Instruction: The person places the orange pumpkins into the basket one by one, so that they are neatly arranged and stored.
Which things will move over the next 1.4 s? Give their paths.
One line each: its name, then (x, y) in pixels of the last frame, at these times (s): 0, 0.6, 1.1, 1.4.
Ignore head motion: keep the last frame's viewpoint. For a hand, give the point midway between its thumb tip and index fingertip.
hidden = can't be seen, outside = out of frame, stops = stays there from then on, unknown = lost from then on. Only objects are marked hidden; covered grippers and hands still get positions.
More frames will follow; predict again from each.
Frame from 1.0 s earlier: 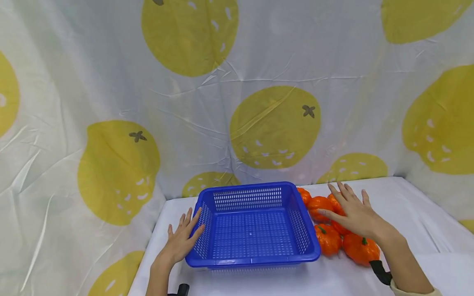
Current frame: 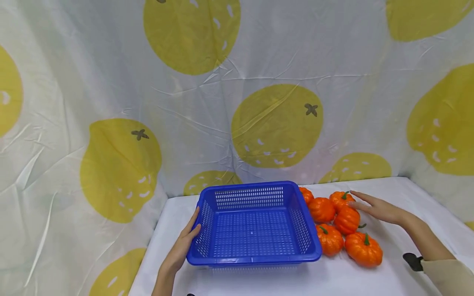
small orange pumpkin: (341, 201) (340, 199) (341, 196) (331, 183)
right hand: (357, 200) (348, 199) (348, 194) (338, 181)

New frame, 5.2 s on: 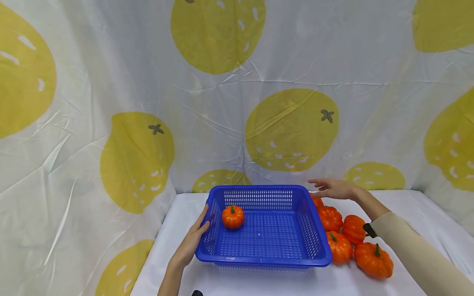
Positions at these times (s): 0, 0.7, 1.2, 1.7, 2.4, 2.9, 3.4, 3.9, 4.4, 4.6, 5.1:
small orange pumpkin: (317, 202) (315, 197) (316, 195) (316, 184) (289, 172) (262, 199) (257, 212) (254, 216) stops
right hand: (316, 190) (313, 200) (317, 194) (322, 181) (295, 169) (264, 196) (258, 211) (256, 213) (266, 200) (275, 195) (318, 192)

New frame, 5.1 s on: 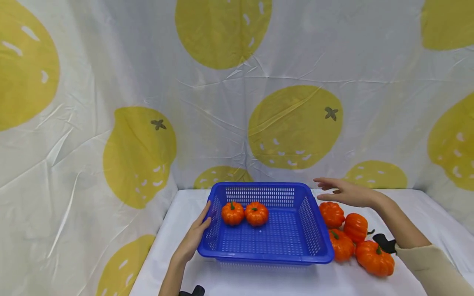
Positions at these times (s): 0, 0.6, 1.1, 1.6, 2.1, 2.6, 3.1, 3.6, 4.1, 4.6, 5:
small orange pumpkin: (355, 227) (355, 227) (355, 226) (366, 225) (365, 226) (373, 227) (371, 229) (362, 204) (324, 188) (296, 197) (287, 202)
right hand: (321, 191) (359, 214) (362, 223) (374, 223) (371, 224) (380, 227) (380, 227) (370, 204) (330, 188) (300, 195) (289, 202)

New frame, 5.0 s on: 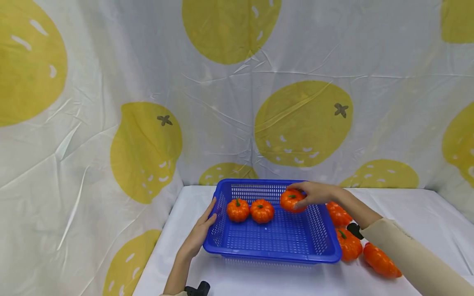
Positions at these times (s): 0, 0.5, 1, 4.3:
small orange pumpkin: (293, 201) (290, 211) stops
orange pumpkin with green stem: (381, 261) (381, 261) (381, 261) (379, 248)
right hand: (295, 200) (292, 211) (290, 207) (385, 242)

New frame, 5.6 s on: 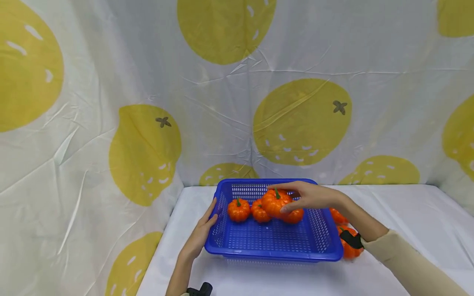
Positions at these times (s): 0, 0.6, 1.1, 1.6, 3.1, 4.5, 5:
orange pumpkin with green stem: (277, 203) (244, 216) (238, 229) (236, 235) stops
right hand: (279, 200) (246, 215) (238, 228) (236, 236) (345, 212) (358, 239) (354, 239)

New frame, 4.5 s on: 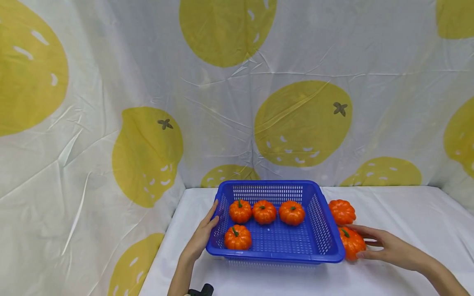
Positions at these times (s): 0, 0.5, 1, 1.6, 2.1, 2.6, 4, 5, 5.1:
orange pumpkin with green stem: (351, 243) (350, 244) (355, 232) (338, 208) (304, 210) (286, 221) (267, 237) stops
right hand: (359, 241) (356, 240) (365, 229) (348, 206) (313, 207) (292, 217) (276, 232) (353, 212) (354, 213)

